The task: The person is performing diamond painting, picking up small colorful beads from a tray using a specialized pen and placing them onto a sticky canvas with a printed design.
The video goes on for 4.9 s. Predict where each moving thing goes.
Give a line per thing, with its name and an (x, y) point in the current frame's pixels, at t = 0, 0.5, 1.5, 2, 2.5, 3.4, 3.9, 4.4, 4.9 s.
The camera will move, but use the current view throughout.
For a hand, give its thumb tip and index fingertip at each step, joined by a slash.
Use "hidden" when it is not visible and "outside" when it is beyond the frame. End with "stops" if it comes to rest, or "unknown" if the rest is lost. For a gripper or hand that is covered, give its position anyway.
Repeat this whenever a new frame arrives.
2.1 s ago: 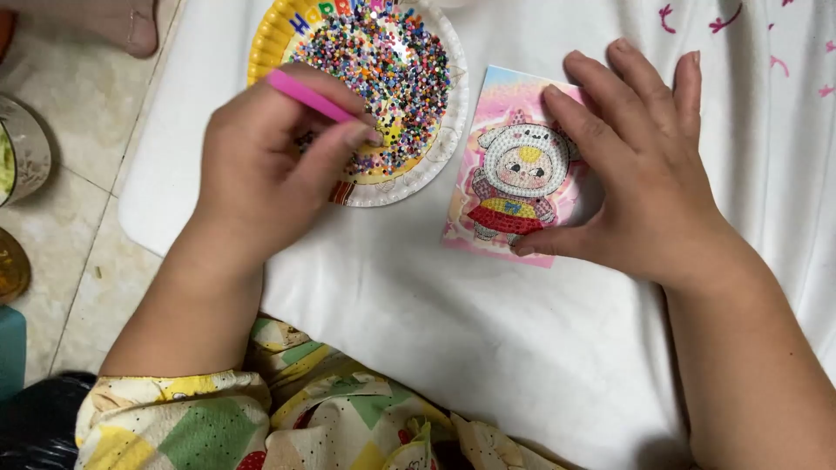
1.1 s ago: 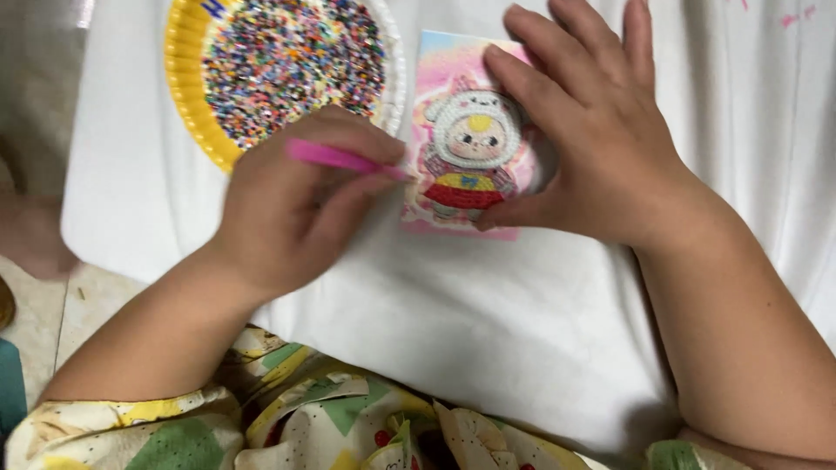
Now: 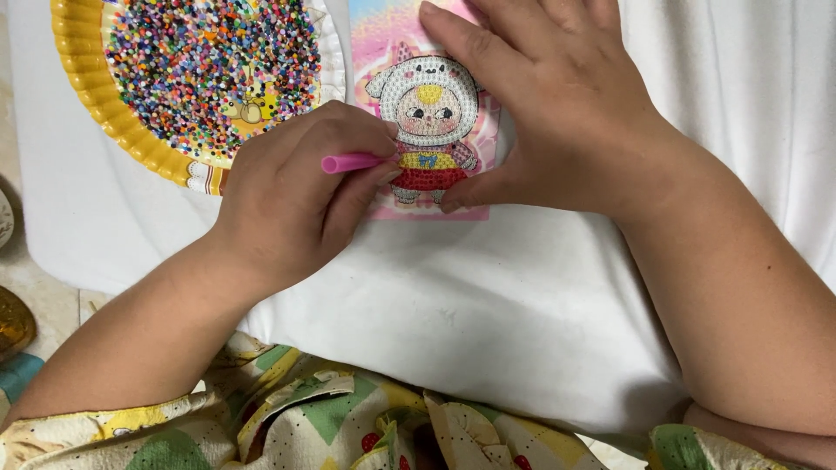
pink diamond painting pen: (359, 162) outside (109, 82) (53, 64) (72, 60) (53, 46) (75, 51) (314, 167) (355, 155)
left hand: (390, 157)/(383, 152) outside (160, 97)/(151, 100) (75, 51)/(98, 87) (84, 37)/(125, 66) (79, 36)/(103, 54) (104, 43)/(124, 57) (350, 176)/(364, 156) (385, 162)/(389, 145)
right hand: (443, 204)/(434, 21) (445, 203)/(431, 26) (455, 211)/(432, 21) (455, 214)/(432, 24) (458, 213)/(432, 24) (459, 212)/(432, 29) (461, 209)/(431, 26) (446, 205)/(434, 32) (454, 212)/(430, 21)

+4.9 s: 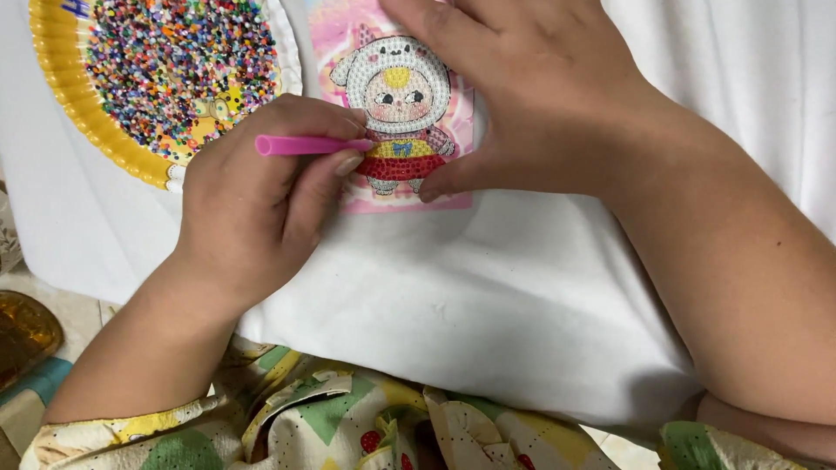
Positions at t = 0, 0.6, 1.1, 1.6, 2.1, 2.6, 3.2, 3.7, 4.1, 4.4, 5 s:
pink diamond painting pen: (315, 145) (83, 99) outside (8, 24) outside outside outside outside outside outside outside
left hand: (348, 150)/(352, 132) (114, 80)/(109, 74) outside (62, 38)/(93, 32) outside outside outside (14, 3)/(19, 30) outside outside outside

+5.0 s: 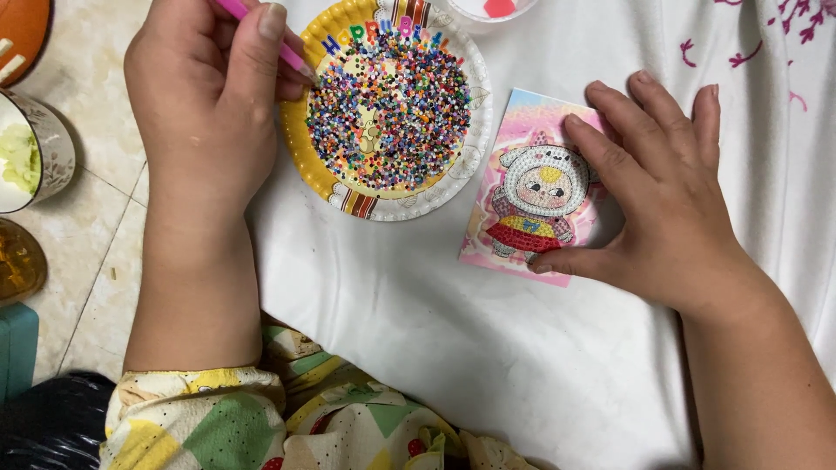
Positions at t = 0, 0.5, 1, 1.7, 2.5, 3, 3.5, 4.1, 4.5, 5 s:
pink diamond painting pen: (268, 35) (249, 30) (288, 42) (295, 49) (488, 214) (498, 220) (308, 9) outside (360, 5) (349, 2)
left hand: (267, 2)/(269, 29) outside/(247, 13) (320, 46)/(308, 64) (338, 54)/(321, 69) (514, 228)/(512, 211) (525, 229)/(519, 213) outside (367, 6)/outside (393, 27)/(383, 22) (381, 17)/(377, 16)

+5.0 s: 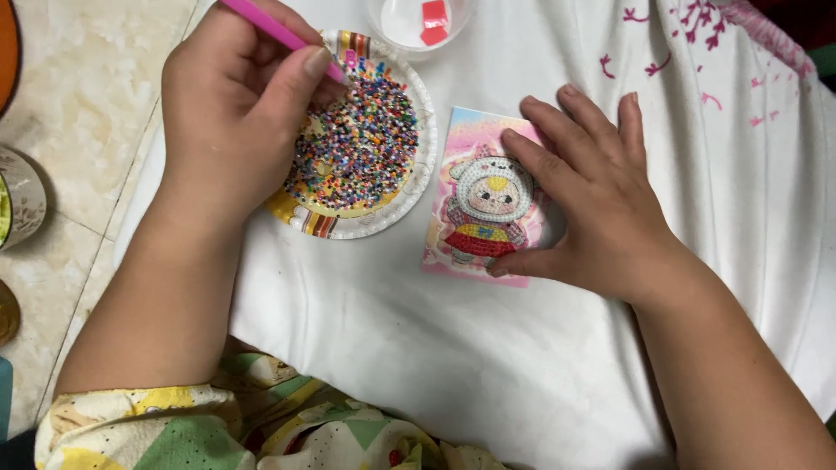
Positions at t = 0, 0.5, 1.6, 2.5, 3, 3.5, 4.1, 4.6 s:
pink diamond painting pen: (286, 38) (454, 209) (465, 220) (257, 55) (307, 77) (305, 77) (287, 77) (274, 79)
left hand: (318, 50)/(313, 49) (472, 225)/(472, 211) (483, 229)/(473, 221) (272, 62)/(268, 61) (339, 113)/(335, 96) (336, 105)/(325, 97) (317, 73)/(312, 73) (307, 106)/(310, 87)
right hand: (499, 273)/(508, 139) (488, 261)/(512, 142) (487, 267)/(510, 139) (499, 272)/(508, 139) stops

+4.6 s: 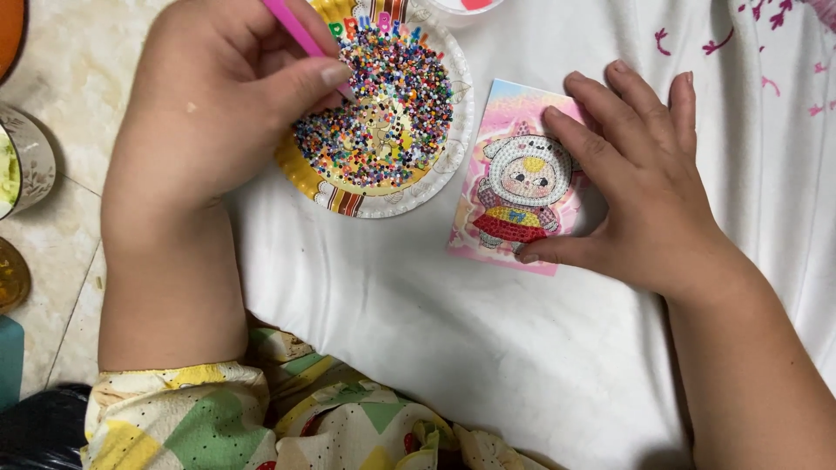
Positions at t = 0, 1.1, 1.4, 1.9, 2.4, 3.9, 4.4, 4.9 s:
pink diamond painting pen: (308, 44) (450, 143) (486, 185) (494, 195) (466, 170) (304, 0) (334, 13) (328, 48)
left hand: (342, 76)/(346, 55) (492, 187)/(480, 177) (509, 209)/(499, 193) (515, 213)/(506, 201) (513, 198)/(504, 185) (378, 16)/(366, 13) (396, 33)/(388, 35) (391, 61)/(391, 63)

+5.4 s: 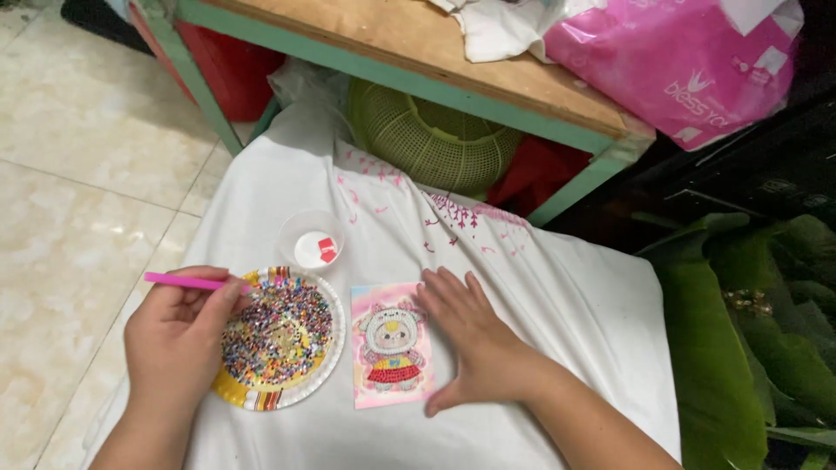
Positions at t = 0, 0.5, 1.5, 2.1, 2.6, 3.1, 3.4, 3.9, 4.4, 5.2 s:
pink diamond painting pen: (199, 283) (219, 297) (201, 278) (218, 277) (234, 273) (221, 270) (233, 276) (380, 327) (378, 332) (365, 321)
left hand: (231, 285)/(225, 275) (253, 301)/(247, 292) (227, 281)/(226, 277) (246, 283)/(242, 277) (255, 279)/(251, 278) (248, 276)/(243, 271) (260, 280)/(256, 279) (386, 339)/(380, 329) (387, 344)/(381, 337) (379, 336)/(373, 328)
right hand: (429, 415)/(421, 284) (422, 412)/(408, 289) stops

